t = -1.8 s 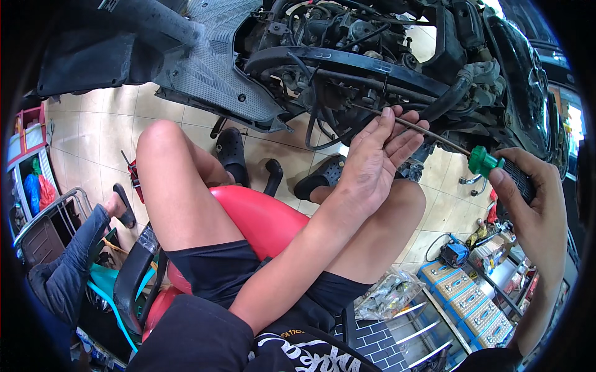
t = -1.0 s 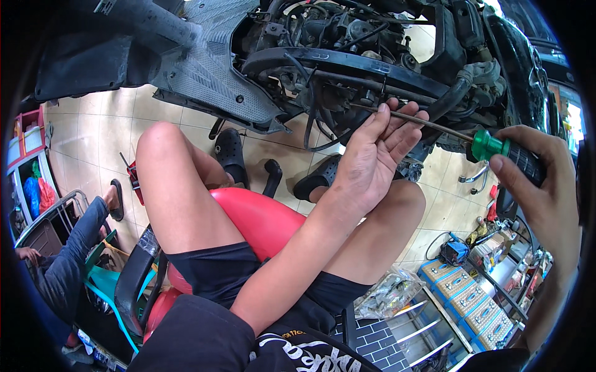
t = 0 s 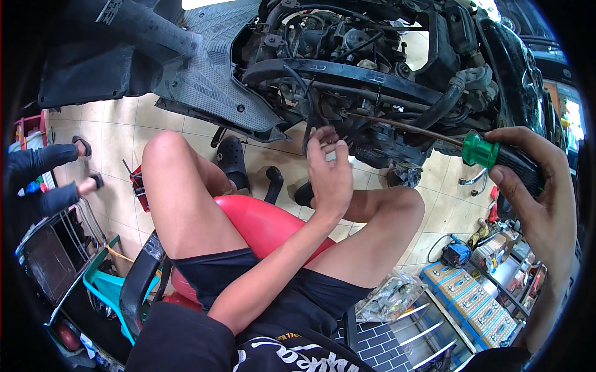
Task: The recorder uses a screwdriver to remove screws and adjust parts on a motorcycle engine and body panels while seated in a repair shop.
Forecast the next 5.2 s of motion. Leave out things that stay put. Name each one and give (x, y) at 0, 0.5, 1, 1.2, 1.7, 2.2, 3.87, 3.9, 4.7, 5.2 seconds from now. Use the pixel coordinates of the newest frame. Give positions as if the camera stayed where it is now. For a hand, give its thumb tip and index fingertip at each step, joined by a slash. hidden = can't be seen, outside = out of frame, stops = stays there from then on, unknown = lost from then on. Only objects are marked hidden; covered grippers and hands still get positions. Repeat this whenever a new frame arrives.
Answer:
long screwdriver with green and black handle: (473, 148) (473, 147) (472, 149) (473, 149) (464, 157) (472, 166) (473, 162) (474, 160) (478, 175) (465, 164)
left hand: (340, 140)/(329, 125) (334, 119)/(329, 115) (326, 113)/(325, 116) (324, 112)/(325, 116) (318, 106)/(316, 108) (300, 91)/(305, 87) (317, 93)/(322, 91) (316, 93)/(322, 92) stops
right hand: (498, 176)/(506, 134) (497, 169)/(503, 131) (500, 175)/(504, 138) (499, 160)/(510, 128) (485, 151)/(493, 131) (485, 176)/(497, 147) (483, 137)/(496, 106) (485, 129)/(496, 96) (487, 204)/(494, 162) (480, 178)/(472, 136)

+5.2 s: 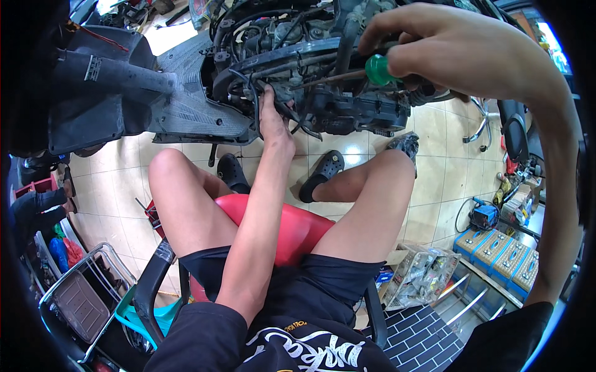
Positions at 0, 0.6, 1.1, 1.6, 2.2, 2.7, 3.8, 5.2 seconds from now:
long screwdriver with green and black handle: (375, 70) (366, 64) (365, 59) (370, 60) (366, 59) (373, 59) (394, 73) (421, 173)
left hand: (266, 87)/(274, 87) (267, 85)/(275, 86) (268, 85)/(276, 85) (267, 84)/(275, 86) (266, 85)/(275, 87) (286, 92)/(300, 99) (291, 92)/(298, 97) (295, 116)/(308, 122)
right hand: (388, 68)/(378, 47) (381, 96)/(389, 35) (372, 52)/(395, 29) (383, 64)/(382, 3) (408, 84)/(384, 19) (395, 60)/(370, 19) (411, 60)/(407, 34) (436, 205)/(444, 168)

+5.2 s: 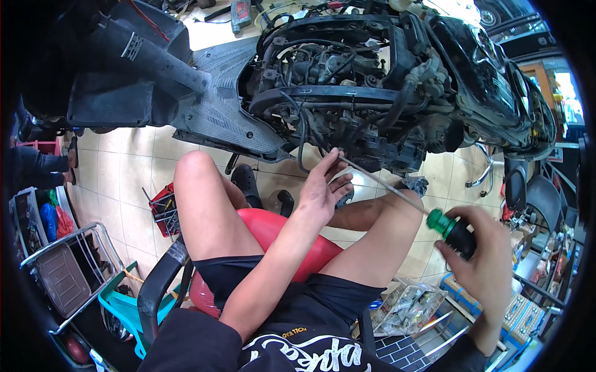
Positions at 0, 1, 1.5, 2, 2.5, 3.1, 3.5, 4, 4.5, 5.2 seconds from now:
long screwdriver with green and black handle: (436, 219) (360, 295) (300, 296) (261, 256) (261, 259) (259, 247) (255, 243) (259, 240) (254, 255) (257, 247)
left hand: (334, 150)/(341, 156) (295, 192)/(304, 199) (230, 199)/(233, 202) (205, 167)/(203, 170) (211, 167)/(212, 170) (201, 164)/(200, 166) (197, 164)/(196, 166) (205, 163)/(205, 163) (212, 170)/(214, 171) (218, 164)/(221, 165)
right hand: (445, 247)/(456, 220) (362, 299)/(359, 291) (309, 309)/(311, 299) (333, 131)/(354, 122) (326, 125)/(338, 109) (328, 126)/(347, 112) (281, 169)/(290, 165) (285, 154)/(290, 151) (282, 152)/(276, 147) (294, 140)/(286, 130)

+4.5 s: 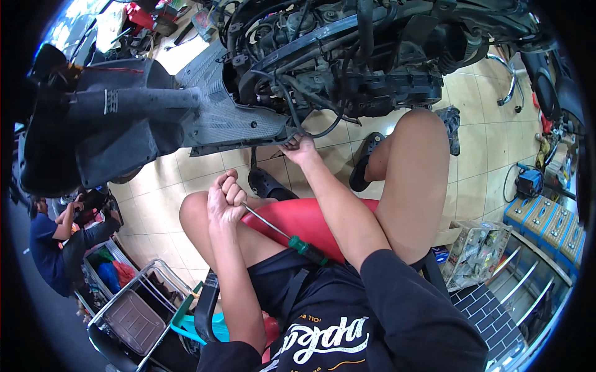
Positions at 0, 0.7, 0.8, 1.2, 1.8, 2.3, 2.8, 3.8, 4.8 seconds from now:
long screwdriver with green and black handle: (294, 242) (294, 233) (294, 231) (297, 227) (301, 228) (303, 228) (304, 229) (317, 199) (298, 156)
left hand: (227, 172)/(228, 172) (231, 165)/(233, 165) (231, 164)/(234, 163) (236, 160)/(241, 159) (243, 159)/(247, 160) (246, 158)/(249, 158) (244, 161)/(248, 160) (283, 145)/(284, 146) (277, 137)/(279, 136)
right hand: (297, 129)/(290, 127) (301, 113)/(288, 106) (298, 111)/(286, 104) (293, 115)/(280, 112) (294, 122)/(282, 120) (295, 125)/(283, 122) (301, 127)/(289, 123) (305, 168)/(299, 174) (297, 149)/(295, 155)

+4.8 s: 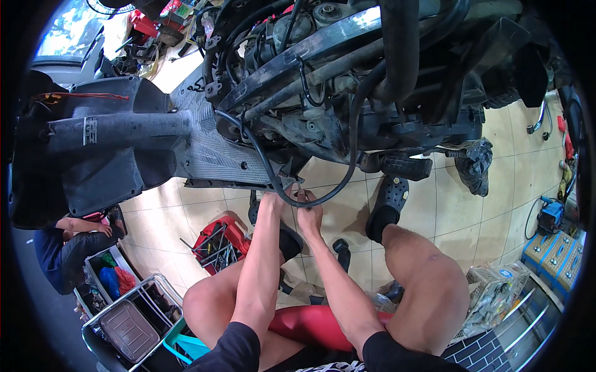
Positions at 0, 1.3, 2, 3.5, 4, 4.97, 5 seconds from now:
long screwdriver with green and black handle: (303, 197) (304, 222) (305, 218) (300, 220) (303, 213) (288, 219) (289, 219)
left hand: (281, 171)/(284, 170) (289, 170)/(289, 168) (288, 170)/(291, 170) (274, 168)/(273, 166) (260, 156)/(263, 158) (270, 156)/(275, 158) (272, 156)/(276, 157)
right hand: (302, 190)/(300, 196) (307, 209)/(294, 222) (300, 212)/(302, 223) (306, 213)/(296, 225) (310, 216)/(301, 219) (296, 221)/(286, 223) (296, 222)/(285, 224)

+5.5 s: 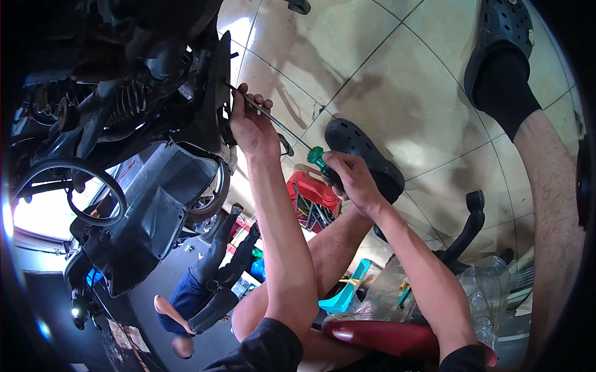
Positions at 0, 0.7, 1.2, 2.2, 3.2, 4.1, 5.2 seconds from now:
long screwdriver with green and black handle: (315, 154) (315, 155) (314, 155) (327, 144) (358, 137) (362, 137) (373, 132)
left hand: (234, 93)/(243, 87) (236, 92)/(245, 86) (236, 92)/(243, 86) (266, 79)/(274, 85) (298, 71)/(304, 76) (292, 74)/(295, 72) (283, 76)/(287, 71)
right hand: (325, 155)/(317, 166) (326, 154)/(325, 175) (325, 155)/(325, 174) (329, 159)/(337, 153) (361, 141)/(352, 162) (372, 137)/(370, 145) (388, 127)/(375, 133)

